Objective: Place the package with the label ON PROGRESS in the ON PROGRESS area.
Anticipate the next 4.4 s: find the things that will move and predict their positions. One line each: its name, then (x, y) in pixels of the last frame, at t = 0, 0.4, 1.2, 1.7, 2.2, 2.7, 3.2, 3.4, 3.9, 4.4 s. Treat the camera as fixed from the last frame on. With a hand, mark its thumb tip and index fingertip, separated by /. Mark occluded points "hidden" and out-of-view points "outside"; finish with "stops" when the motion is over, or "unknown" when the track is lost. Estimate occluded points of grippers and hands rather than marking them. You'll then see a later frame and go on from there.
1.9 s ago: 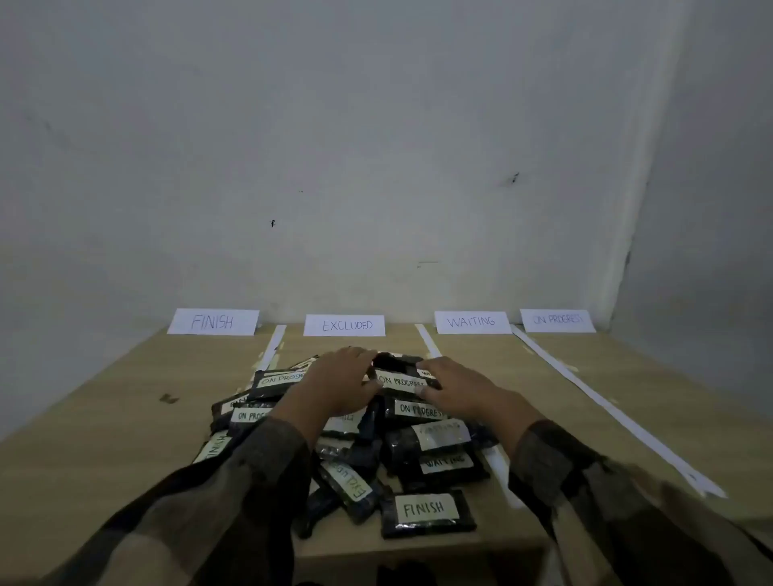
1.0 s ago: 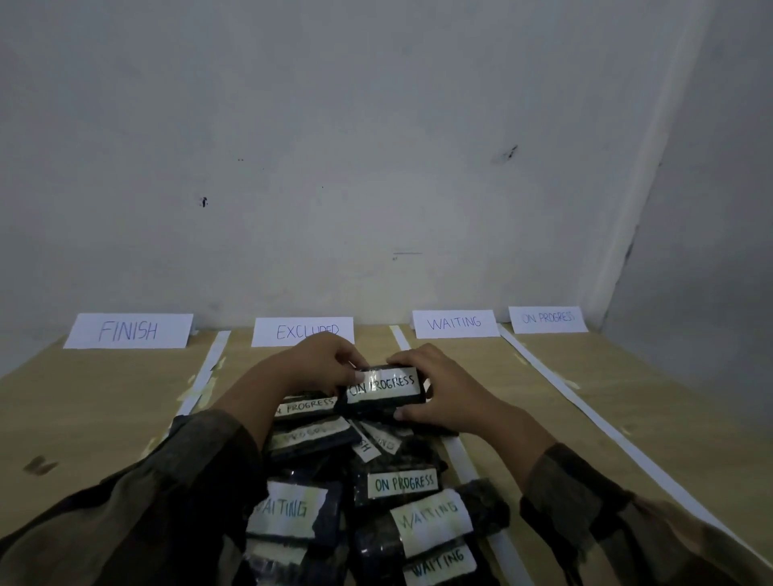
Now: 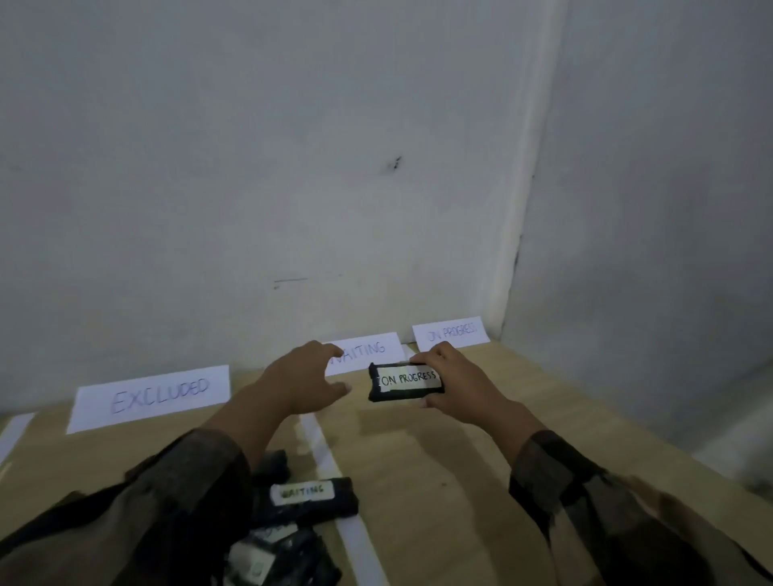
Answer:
black package labeled ON PROGRESS: (406, 381) (460, 355) (488, 353) (485, 356) (489, 356) stops
black package labeled ON PROGRESS: outside outside outside outside outside outside outside outside (255, 584) (325, 481)
left hand: (353, 383)/(343, 347) (418, 372)/(404, 345) (459, 373)/(449, 361) (458, 376)/(451, 362) (419, 360)/(408, 334) (320, 412)/(312, 366) (241, 549)/(261, 487) outside/(271, 553) (237, 583)/(239, 559) (273, 468)/(278, 433)
right hand: (417, 401)/(411, 353) (472, 373)/(465, 337) (502, 359)/(492, 341) (501, 359)/(487, 341) (442, 347)/(439, 317) (332, 405)/(330, 364) (284, 539)/(278, 484) outside/(265, 550) outside/(257, 538) (332, 503)/(327, 444)

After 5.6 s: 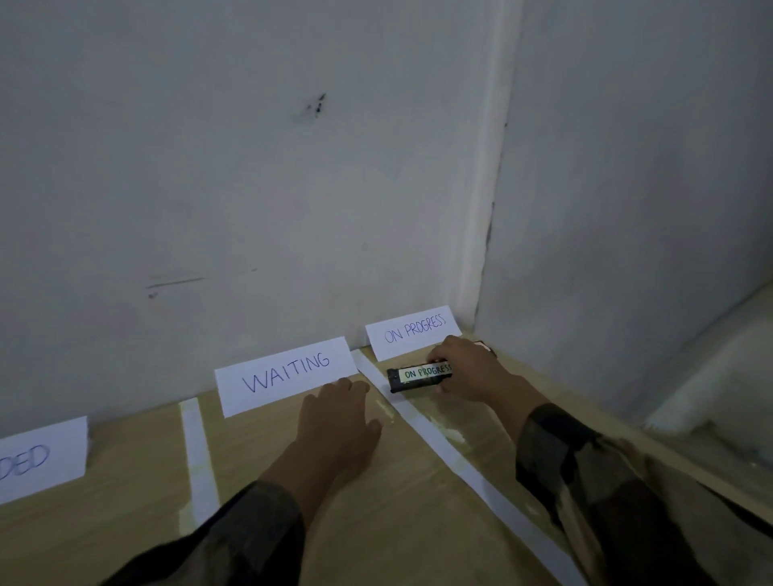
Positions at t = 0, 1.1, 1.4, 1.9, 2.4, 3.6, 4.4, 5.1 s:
left hand: (385, 414)/(369, 379) (360, 393)/(350, 360) (333, 404)/(319, 362) (184, 547)/(190, 453) outside unknown
right hand: (437, 383)/(426, 355) (419, 360)/(402, 335) (366, 378)/(362, 344) (214, 500)/(229, 424) outside unknown

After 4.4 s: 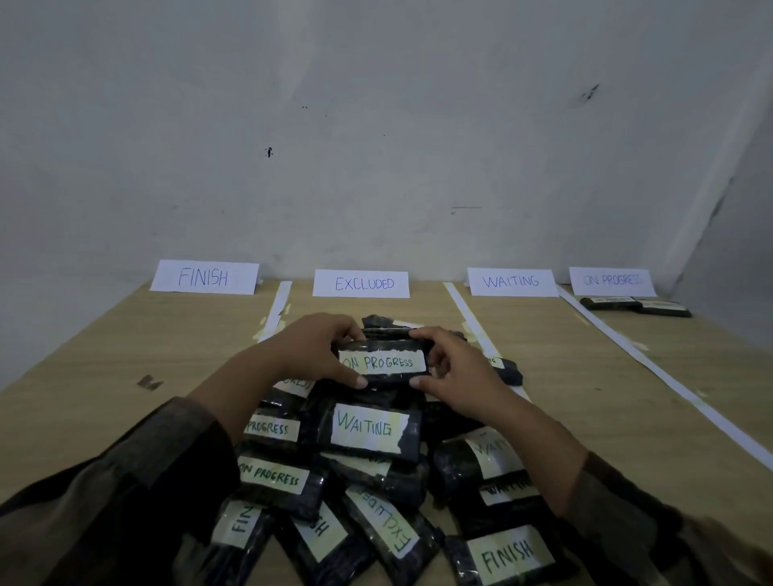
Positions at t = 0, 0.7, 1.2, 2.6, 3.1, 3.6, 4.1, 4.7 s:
black package labeled ON PROGRESS in green: (383, 362) (464, 322) (593, 305) (664, 321) stops
left hand: (368, 384)/(363, 344) (427, 349)/(425, 291) (546, 317)/(541, 281) (643, 331)/(636, 313) (645, 328)/(638, 307) (632, 320)/(624, 298) (585, 321)/(579, 292) (489, 387)/(499, 360)
right hand: (408, 377)/(409, 328) (477, 341)/(467, 293) (607, 322)/(598, 288) (675, 331)/(660, 314) (679, 332)/(662, 312) (660, 319)/(655, 301) (592, 316)/(591, 289) (517, 397)/(503, 368)

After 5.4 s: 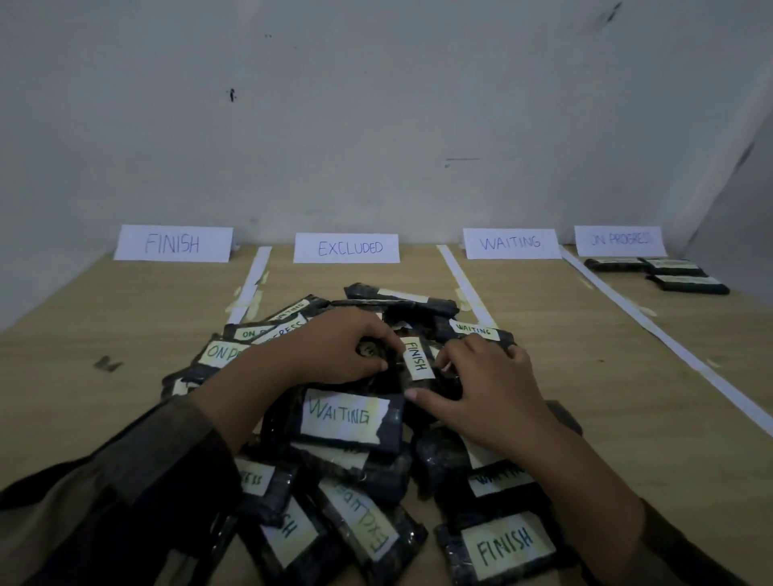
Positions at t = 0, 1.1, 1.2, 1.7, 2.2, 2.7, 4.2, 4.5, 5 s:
black package labeled ON PROGRESS: (256, 482) (256, 482) (256, 482) (283, 433) (327, 365) (441, 300) (624, 286) (622, 287) (626, 282)
left hand: (388, 362)/(408, 348) (251, 380)/(301, 337) (245, 378)/(298, 340) (285, 370)/(304, 364) (320, 349)/(309, 357) (407, 257)/(415, 250) (609, 295)/(598, 277) (606, 298)/(594, 279) (585, 291)/(576, 262)
right hand: (404, 386)/(435, 369) (290, 461)/(304, 416) (242, 512)/(277, 451) (292, 441)/(301, 407) (321, 392)/(326, 336) (442, 325)/(452, 272) (639, 291)/(635, 268) (640, 290)/(633, 263) (593, 277)/(594, 253)

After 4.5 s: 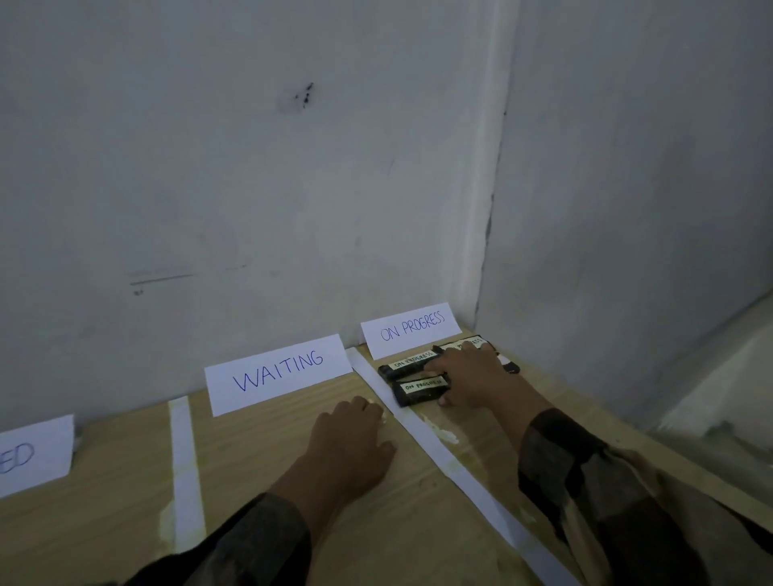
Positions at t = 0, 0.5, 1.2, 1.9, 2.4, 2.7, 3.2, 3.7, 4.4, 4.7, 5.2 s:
black package labeled ON PROGRESS: hidden hidden hidden hidden hidden hidden outside outside (483, 431) (506, 406) (511, 391)
left hand: (396, 434)/(382, 403) (355, 453)/(343, 402) outside unknown
right hand: (436, 399)/(423, 362) (355, 436)/(359, 387) outside unknown

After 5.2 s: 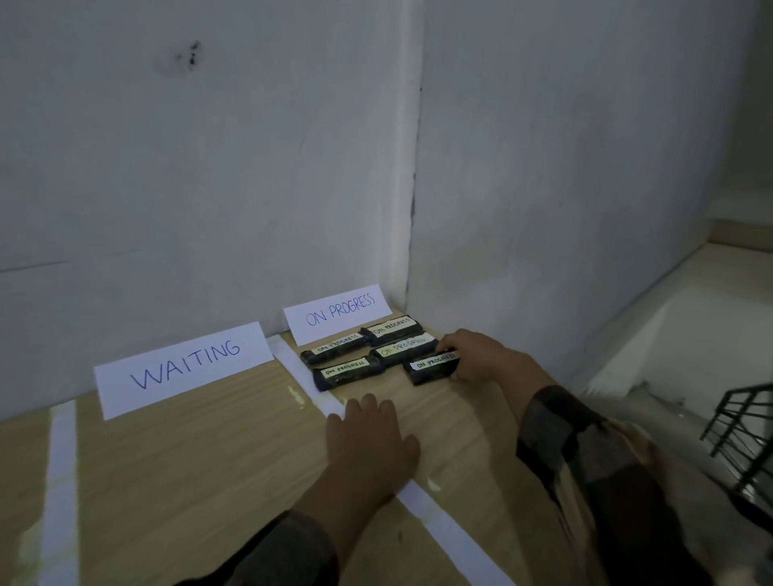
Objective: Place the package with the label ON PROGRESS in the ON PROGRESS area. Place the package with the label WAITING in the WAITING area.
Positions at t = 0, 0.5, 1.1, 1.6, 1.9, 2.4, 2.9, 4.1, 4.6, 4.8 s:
thick black package labeled WAITING: hidden hidden hidden hidden hidden hidden hidden (203, 474) (222, 400) (207, 400)
left hand: (415, 428)/(390, 408) (408, 426)/(383, 395) outside/(188, 511) unknown
right hand: (452, 375)/(436, 348) (450, 368)/(433, 337) (213, 555)/(200, 484) unknown

